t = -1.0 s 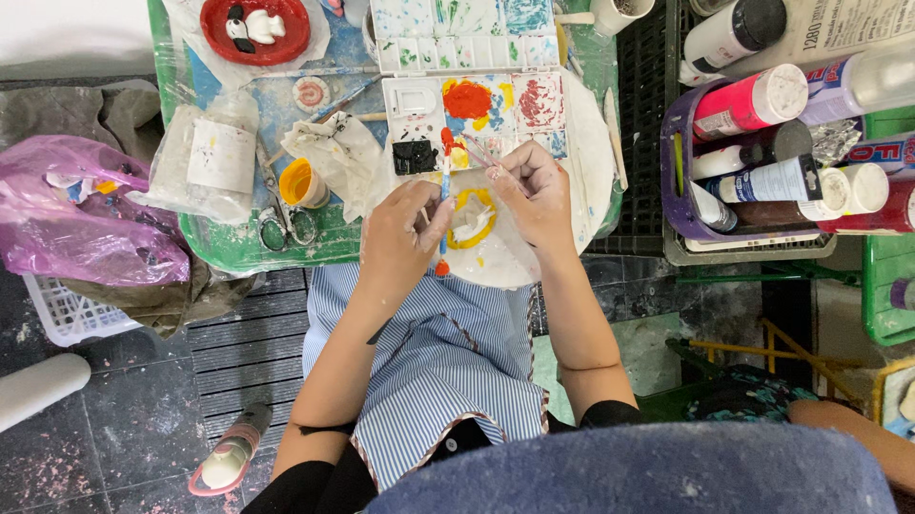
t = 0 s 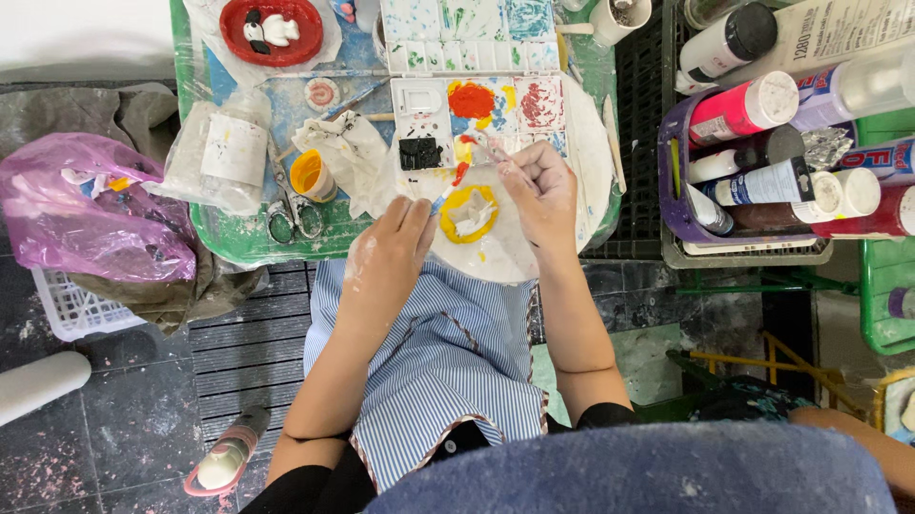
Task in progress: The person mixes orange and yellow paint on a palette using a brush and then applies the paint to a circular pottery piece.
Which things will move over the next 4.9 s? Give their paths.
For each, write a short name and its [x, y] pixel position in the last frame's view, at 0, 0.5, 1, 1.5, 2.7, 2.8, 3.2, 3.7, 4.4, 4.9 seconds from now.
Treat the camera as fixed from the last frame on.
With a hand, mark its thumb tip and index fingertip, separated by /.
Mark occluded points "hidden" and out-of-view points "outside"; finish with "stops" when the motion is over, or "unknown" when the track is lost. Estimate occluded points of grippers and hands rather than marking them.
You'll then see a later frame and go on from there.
blue-handled paintbrush: [436, 207] [424, 204] [428, 214] [432, 214] [435, 226] [435, 224] [429, 221] [417, 229] [420, 232] [428, 228]
pink-handled paintbrush: [508, 166] [495, 201] [493, 192] [506, 192] [496, 195] [497, 193] [488, 206] [501, 188] [503, 192] [482, 204]
left hand: [436, 223]/[425, 206] [425, 213]/[410, 207] [432, 222]/[415, 222] [434, 224]/[419, 223] [443, 232]/[423, 237] [443, 232]/[422, 238] [437, 226]/[417, 236] [430, 223]/[406, 232] [431, 229]/[408, 238] [438, 232]/[413, 240]
right hand: [504, 168]/[514, 173] [497, 208]/[507, 208] [490, 194]/[502, 194] [509, 199]/[521, 201] [494, 200]/[508, 200] [494, 196]/[509, 196] [485, 211]/[499, 210] [501, 195]/[516, 196] [502, 201]/[517, 200] [482, 208]/[495, 207]

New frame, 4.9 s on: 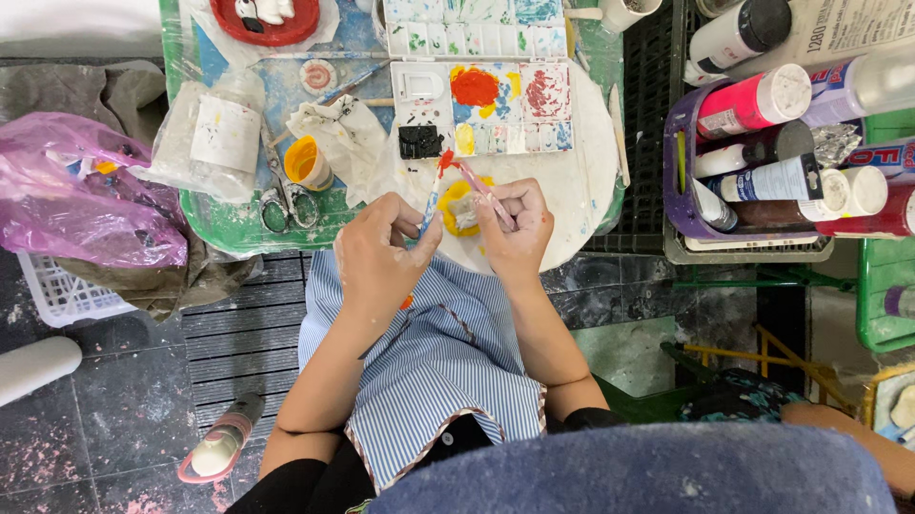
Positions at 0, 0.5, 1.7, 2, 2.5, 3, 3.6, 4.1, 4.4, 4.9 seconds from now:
blue-handled paintbrush: [427, 216] [420, 222] [415, 223] [342, 216] [356, 188] [355, 191] [351, 99] [364, 115] stops
pink-handled paintbrush: [483, 193] [476, 201] [496, 180] [559, 175] [564, 177] [564, 178] [554, 180] [547, 180] [538, 124] [534, 110]
left hand: [438, 220]/[412, 228] [431, 218]/[408, 225] [424, 218]/[401, 228] [356, 220]/[338, 229] [365, 190]/[352, 201] [364, 196]/[351, 210] [362, 120]/[364, 122] [391, 137]/[377, 132] [418, 172]/[406, 146] [422, 177]/[414, 148]
right hand: [483, 197]/[496, 195] [475, 206]/[487, 203] [497, 187]/[507, 190] [557, 180]/[565, 185] [561, 182]/[570, 188] [560, 182]/[570, 188] [550, 183]/[560, 189] [544, 186]/[557, 180] [538, 132]/[548, 124] [524, 111]/[534, 99]

